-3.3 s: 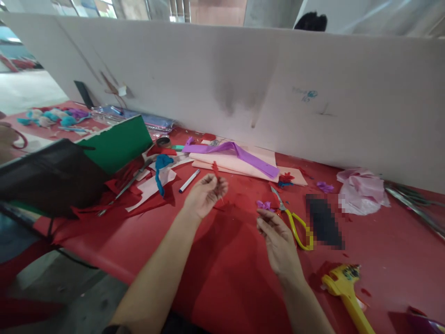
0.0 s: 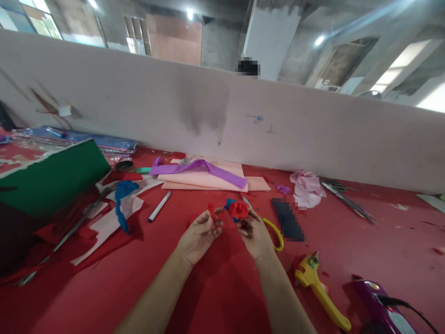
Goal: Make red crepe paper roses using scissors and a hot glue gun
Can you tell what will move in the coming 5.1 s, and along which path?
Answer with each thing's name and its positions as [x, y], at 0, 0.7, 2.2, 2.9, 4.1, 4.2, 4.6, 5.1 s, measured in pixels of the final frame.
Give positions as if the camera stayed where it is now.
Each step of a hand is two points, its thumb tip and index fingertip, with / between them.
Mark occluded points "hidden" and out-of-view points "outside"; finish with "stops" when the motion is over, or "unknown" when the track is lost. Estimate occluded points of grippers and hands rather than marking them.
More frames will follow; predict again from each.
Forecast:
small red crepe paper rosebud: [211, 211] [213, 210] [197, 203] [199, 210] [225, 224] [227, 224] [228, 222] [230, 222]
red paper rose with blue leaves: hidden [229, 217] [227, 194] stops
left hand: [215, 220]/[212, 216] [215, 220]/[212, 217] [200, 211]/[197, 211] [200, 211]/[197, 211] [228, 228]/[223, 229] [231, 231]/[225, 232] [231, 231]/[226, 230] [233, 229]/[228, 228]

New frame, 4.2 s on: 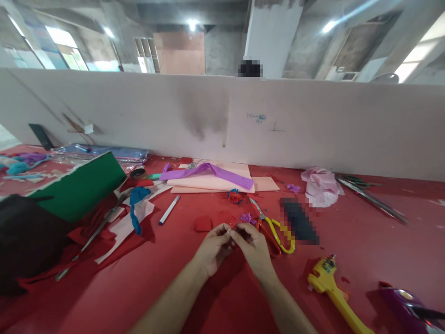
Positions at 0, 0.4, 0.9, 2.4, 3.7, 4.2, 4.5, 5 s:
yellow and red hot glue gun: [324, 276] [324, 276] [324, 276] [324, 276] [324, 276] [324, 276] [325, 280] [344, 281]

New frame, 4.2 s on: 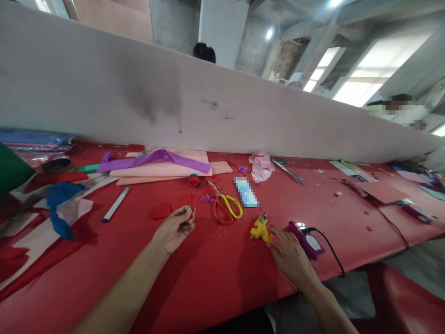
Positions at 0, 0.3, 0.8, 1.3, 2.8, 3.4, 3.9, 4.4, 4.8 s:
small red crepe paper rosebud: [192, 203] [191, 204] [191, 207] [193, 205] [144, 201] [148, 199] [151, 198] [153, 207] [151, 204]
yellow and red hot glue gun: [261, 229] [261, 229] [268, 223] [227, 228] [216, 204] [215, 204] [216, 204] [240, 194] [240, 194]
left hand: [194, 211]/[191, 210] [192, 210]/[190, 210] [191, 210]/[188, 210] [194, 211]/[192, 208] [163, 200]/[163, 198] unknown
right hand: [272, 241]/[268, 230] [270, 244]/[264, 227] [253, 229]/[252, 231] [216, 236]/[217, 245] [204, 211]/[206, 217] [206, 208]/[205, 217] [206, 209]/[207, 216] [230, 195]/[228, 201] [228, 196]/[227, 202]

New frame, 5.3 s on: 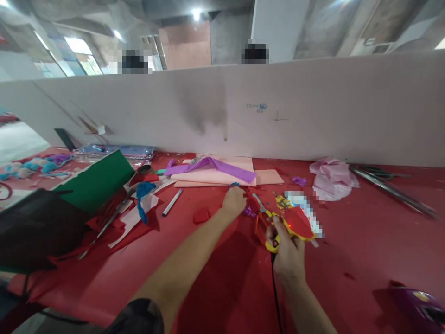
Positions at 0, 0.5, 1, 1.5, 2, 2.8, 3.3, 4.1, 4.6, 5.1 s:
small red crepe paper rosebud: [244, 196] [227, 207] [207, 222] [197, 246] [176, 281] [179, 286] [178, 286] [176, 285] [192, 263] [168, 231]
yellow and red hot glue gun: [296, 220] [296, 220] [268, 241] [259, 277] [230, 290] [220, 284] [226, 280] [242, 272] [337, 277] [334, 272]
red crepe paper petal: hidden hidden [209, 242] [201, 262] [186, 271] [188, 267] [187, 265] [187, 266] [205, 251] [216, 240]
small purple paper scrap: [248, 212] [237, 225] [223, 241] [214, 258] [214, 258] [214, 258] [214, 258] [220, 253] [280, 252] [342, 250]
right hand: [276, 217]/[273, 222] [278, 216]/[275, 222] [253, 248]/[253, 258] [243, 281]/[243, 295] [215, 295]/[221, 320] [204, 294]/[216, 319] [210, 289]/[225, 318] [228, 281]/[240, 303] [336, 288]/[340, 286] [234, 251]/[232, 243]

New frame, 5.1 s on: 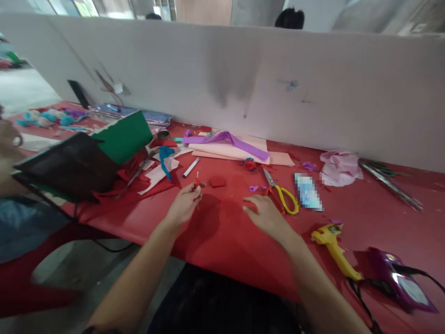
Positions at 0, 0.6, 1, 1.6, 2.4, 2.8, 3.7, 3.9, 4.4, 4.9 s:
small red crepe paper rosebud: [197, 185] [221, 188] [243, 176] [245, 175] [250, 178] [250, 179] [251, 182] [252, 181] [254, 183] [255, 188]
red crepe paper petal: [233, 199] [249, 188] [261, 183] [258, 183] [256, 186] stops
left hand: [206, 188]/[206, 187] [222, 195]/[223, 188] [243, 177]/[242, 176] [244, 183]/[240, 180] [248, 184]/[244, 182] [247, 185]/[244, 182] [248, 187]/[244, 182] [249, 187]/[246, 176] [250, 187]/[247, 184] [251, 191]/[249, 186]
right hand: [250, 208]/[247, 204] [249, 182]/[250, 186] [269, 179]/[270, 179] [265, 178]/[267, 181] [262, 180]/[263, 183] [261, 181]/[261, 184] [263, 180]/[260, 183] [263, 180]/[261, 184] stops

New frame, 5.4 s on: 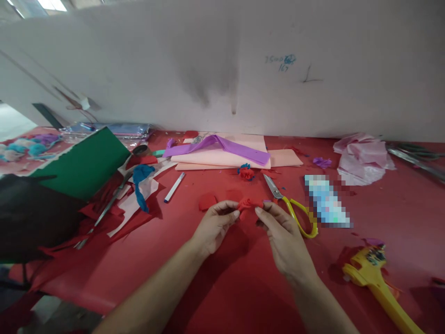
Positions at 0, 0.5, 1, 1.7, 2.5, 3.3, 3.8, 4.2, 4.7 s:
small red crepe paper rosebud: [247, 205] [249, 205] [251, 206] [253, 204] [250, 201] [254, 230] [253, 238] [248, 214] [247, 209]
red crepe paper petal: [249, 212] [249, 212] [250, 212] [250, 209] [250, 211] [256, 240] [248, 248] [242, 224] [241, 217]
left hand: [242, 213]/[237, 206] [243, 214]/[239, 207] [243, 213]/[241, 206] [240, 212]/[244, 207] [240, 213]/[236, 207] [244, 231]/[241, 215] [244, 230]/[242, 219] [246, 224]/[243, 218] [245, 225]/[242, 218]
right hand: [257, 208]/[257, 209] [259, 208]/[261, 207] [260, 207]/[262, 206] [262, 207]/[263, 205] [264, 208]/[262, 206] [247, 238]/[242, 227] [244, 238]/[241, 228] [246, 226]/[246, 219] [244, 222]/[250, 210]

